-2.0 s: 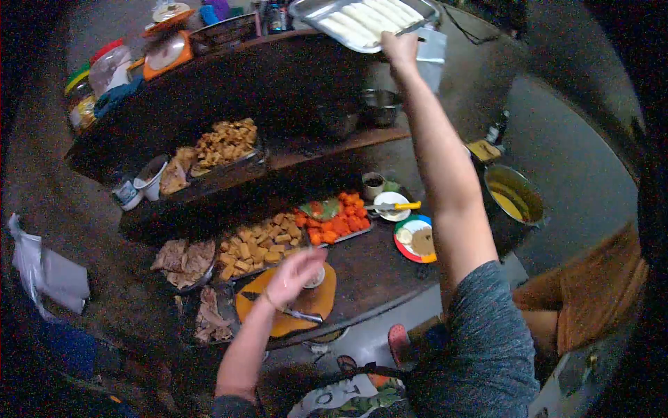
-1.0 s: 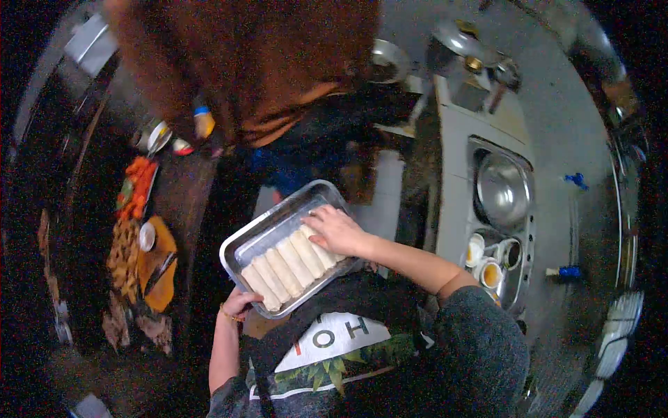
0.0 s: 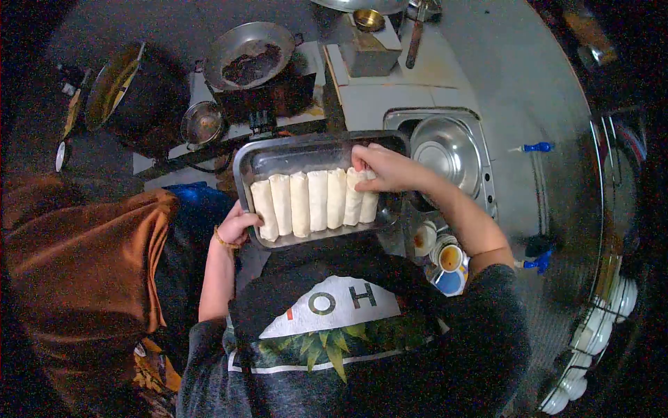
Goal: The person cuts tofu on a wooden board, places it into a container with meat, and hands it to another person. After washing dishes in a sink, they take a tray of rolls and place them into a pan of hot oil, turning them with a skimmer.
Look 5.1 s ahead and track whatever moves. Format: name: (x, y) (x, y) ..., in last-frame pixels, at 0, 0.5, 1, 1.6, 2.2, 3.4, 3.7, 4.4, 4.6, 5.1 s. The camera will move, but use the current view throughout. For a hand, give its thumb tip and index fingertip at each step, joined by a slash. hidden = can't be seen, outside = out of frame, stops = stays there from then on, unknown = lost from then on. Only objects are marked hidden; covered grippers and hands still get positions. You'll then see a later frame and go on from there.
rectangular steel tray: (322, 189) (291, 197) (305, 187) (285, 188) (284, 187) (319, 174) (295, 177) (261, 180) (268, 173) (278, 166)
pair of spring rolls: (361, 199) (324, 210) (342, 171) (384, 131) (381, 151) (363, 88) stops
pair of spring rolls: (327, 200) (294, 211) (308, 191) (290, 184) (289, 185) (326, 182) (349, 160) (357, 123) (353, 117) (338, 91)
pair of spring rolls: (291, 204) (263, 218) (275, 197) (270, 200) (268, 203) (291, 185) (279, 189) (247, 200) (251, 193) (255, 189)
single spring roll: (264, 210) (245, 223) (254, 211) (253, 221) (254, 224) (262, 197) (253, 205) (231, 223) (236, 218) (242, 204)
left hand: (260, 223)/(266, 194) (242, 230)/(246, 211) (244, 217)/(251, 207) (251, 218)/(254, 222) (249, 228)/(253, 220) (260, 202)/(265, 186) (251, 209)/(252, 197) (230, 230)/(230, 221) (234, 223)/(235, 210) (240, 214)/(244, 198)
right hand: (361, 186)/(363, 166) (320, 201)/(321, 178) (333, 186)/(329, 168) (384, 130)/(384, 119) (384, 149)/(380, 144) (320, 177)/(316, 161) (345, 160)/(340, 142) (356, 132)/(348, 129) (360, 131)/(354, 128) (249, 172)/(246, 154)

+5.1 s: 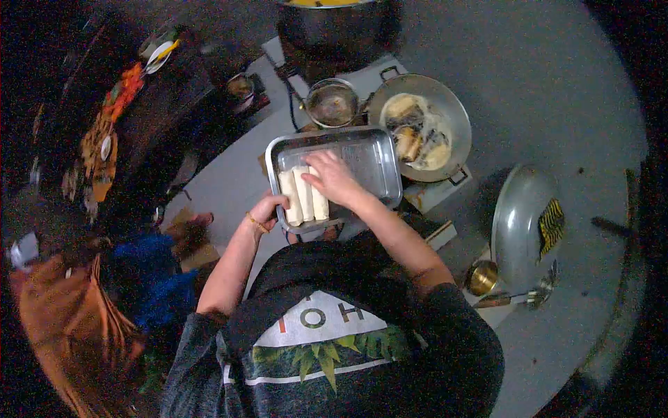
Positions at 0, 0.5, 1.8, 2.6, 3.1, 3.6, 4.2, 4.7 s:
rectangular steel tray: (334, 178) (354, 188) (351, 191) (299, 207) (279, 200) (328, 220) (309, 214) (286, 191)
pair of spring rolls: (312, 194) (324, 198) (333, 211) (394, 156) (343, 156) hidden hidden hidden
single spring roll: (290, 198) (301, 192) (300, 195) (271, 236) (248, 223) (297, 235) (296, 228) (406, 162)
left hand: (286, 206)/(292, 192) (296, 195)/(308, 186) (294, 197)/(305, 189) (265, 238)/(264, 232) (247, 226)/(247, 216) (294, 238)/(299, 224) (277, 234)/(279, 227) (259, 217)/(257, 211)
right hand: (309, 174)/(312, 158) (317, 179)/(330, 166) (335, 208)/(337, 189) (397, 158)/(392, 152) (297, 172)/(295, 163) (292, 227)/(295, 213) (300, 214)/(304, 202) (399, 161)/(404, 155)

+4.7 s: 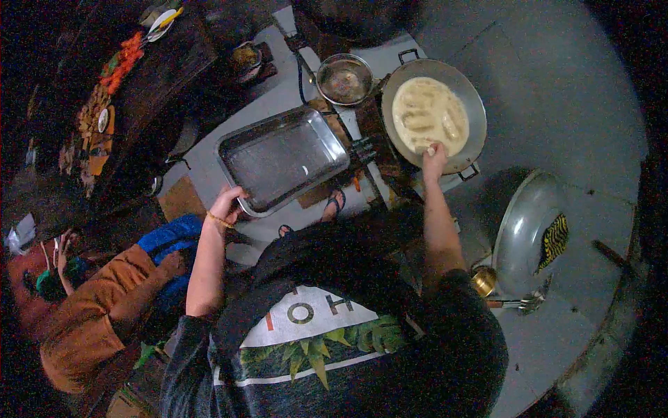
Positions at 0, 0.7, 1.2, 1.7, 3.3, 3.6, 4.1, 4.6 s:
rectangular steel tray: (283, 160) (290, 160) (295, 159) (299, 161) (209, 296) (183, 338) outside hidden
single spring roll: (431, 150) (415, 145) hidden hidden hidden hidden hidden hidden
left hand: (243, 189)/(242, 180) (248, 189)/(251, 179) (254, 187)/(258, 174) (262, 185)/(266, 171) (191, 313)/(177, 300) (173, 350)/(159, 340) outside outside
right hand: (423, 148)/(431, 142) (387, 139)/(388, 132) (318, 171)/(324, 166) (350, 162)/(355, 159) (217, 258)/(194, 248) (169, 318)/(159, 310) unknown

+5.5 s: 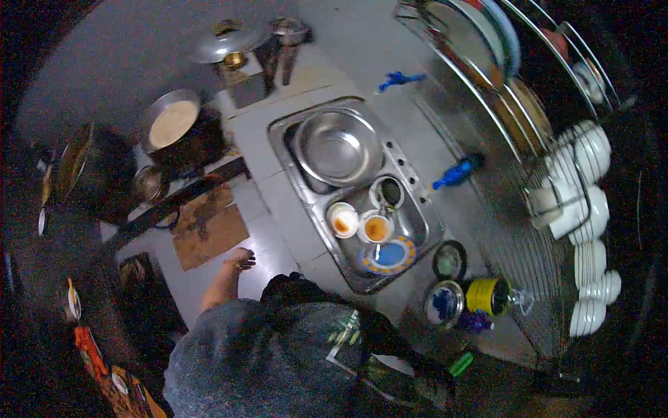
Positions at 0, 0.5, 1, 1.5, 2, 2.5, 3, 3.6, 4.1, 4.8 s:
metal skimmer with wooden handle: (288, 50) (288, 50) (288, 50) (280, 41) (275, 19) (196, 21) (185, 94) (203, 112) (195, 109) (183, 98)
left hand: (252, 250)/(255, 252) (189, 215)/(190, 212) (159, 232)/(158, 236) (151, 214)/(152, 219) (190, 136)/(197, 143) (189, 192)/(198, 197) (208, 275)/(211, 277) (247, 294)/(251, 292) (198, 278)/(202, 277) (214, 289)/(218, 286)
right hand: (569, 402)/(572, 402) (400, 193)/(410, 190) (292, 78)/(295, 82) (282, 69)/(288, 72) (276, 45)/(283, 45) (212, 44)/(214, 41) (194, 106)/(196, 98) (226, 125)/(225, 117) (224, 123)/(222, 113) (197, 111)/(199, 104)

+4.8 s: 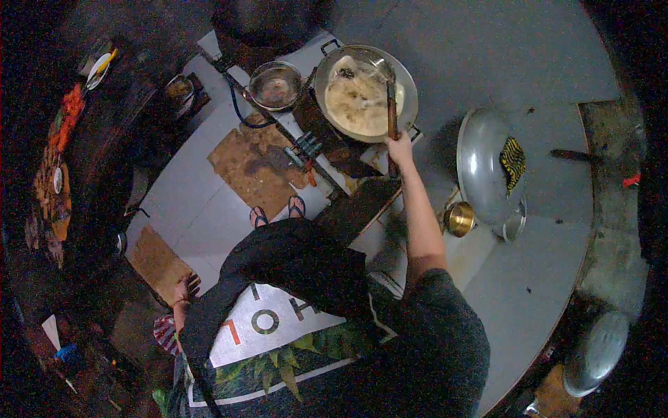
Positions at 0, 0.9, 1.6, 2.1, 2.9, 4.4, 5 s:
metal skimmer with wooden handle: (391, 102) (367, 103) (374, 93) (378, 89) (373, 107) (357, 100) (395, 87)
left hand: (184, 270)/(191, 268) (181, 257)/(186, 256) (180, 253)/(184, 253) (181, 263)/(186, 264) (188, 248)/(192, 249) (185, 242)/(189, 243) (186, 254)/(190, 255)
right hand: (383, 133)/(394, 128) (370, 159)/(380, 149) (377, 140)/(383, 135) (372, 126)/(386, 121) (375, 167)/(383, 156) (365, 163)/(375, 151) (386, 110)/(398, 107)

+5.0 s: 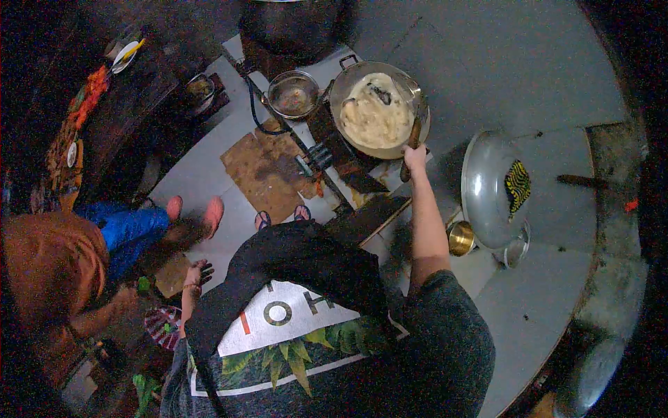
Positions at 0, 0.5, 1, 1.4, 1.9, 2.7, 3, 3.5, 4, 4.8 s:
metal skimmer with wooden handle: (416, 125) (390, 130) (390, 134) (391, 132) (396, 120) (389, 139) (393, 137) (404, 127) (394, 149) (404, 145)
left hand: (204, 257)/(207, 258) (207, 256)/(210, 258) (208, 250)/(211, 251) (208, 253)/(211, 254) (222, 269)/(223, 266) (209, 251)/(211, 251) (218, 263)/(222, 264) (222, 290)/(226, 290) (230, 284)/(232, 285) (233, 283)/(234, 283)
right hand: (405, 144)/(415, 141) (384, 169)/(394, 161) (384, 188)/(395, 175) (389, 172)/(395, 166) (391, 146)/(395, 141) (386, 194)/(395, 184) (394, 178)/(401, 172) (398, 148)/(409, 145) (398, 183)/(405, 174) (404, 181)/(412, 171)

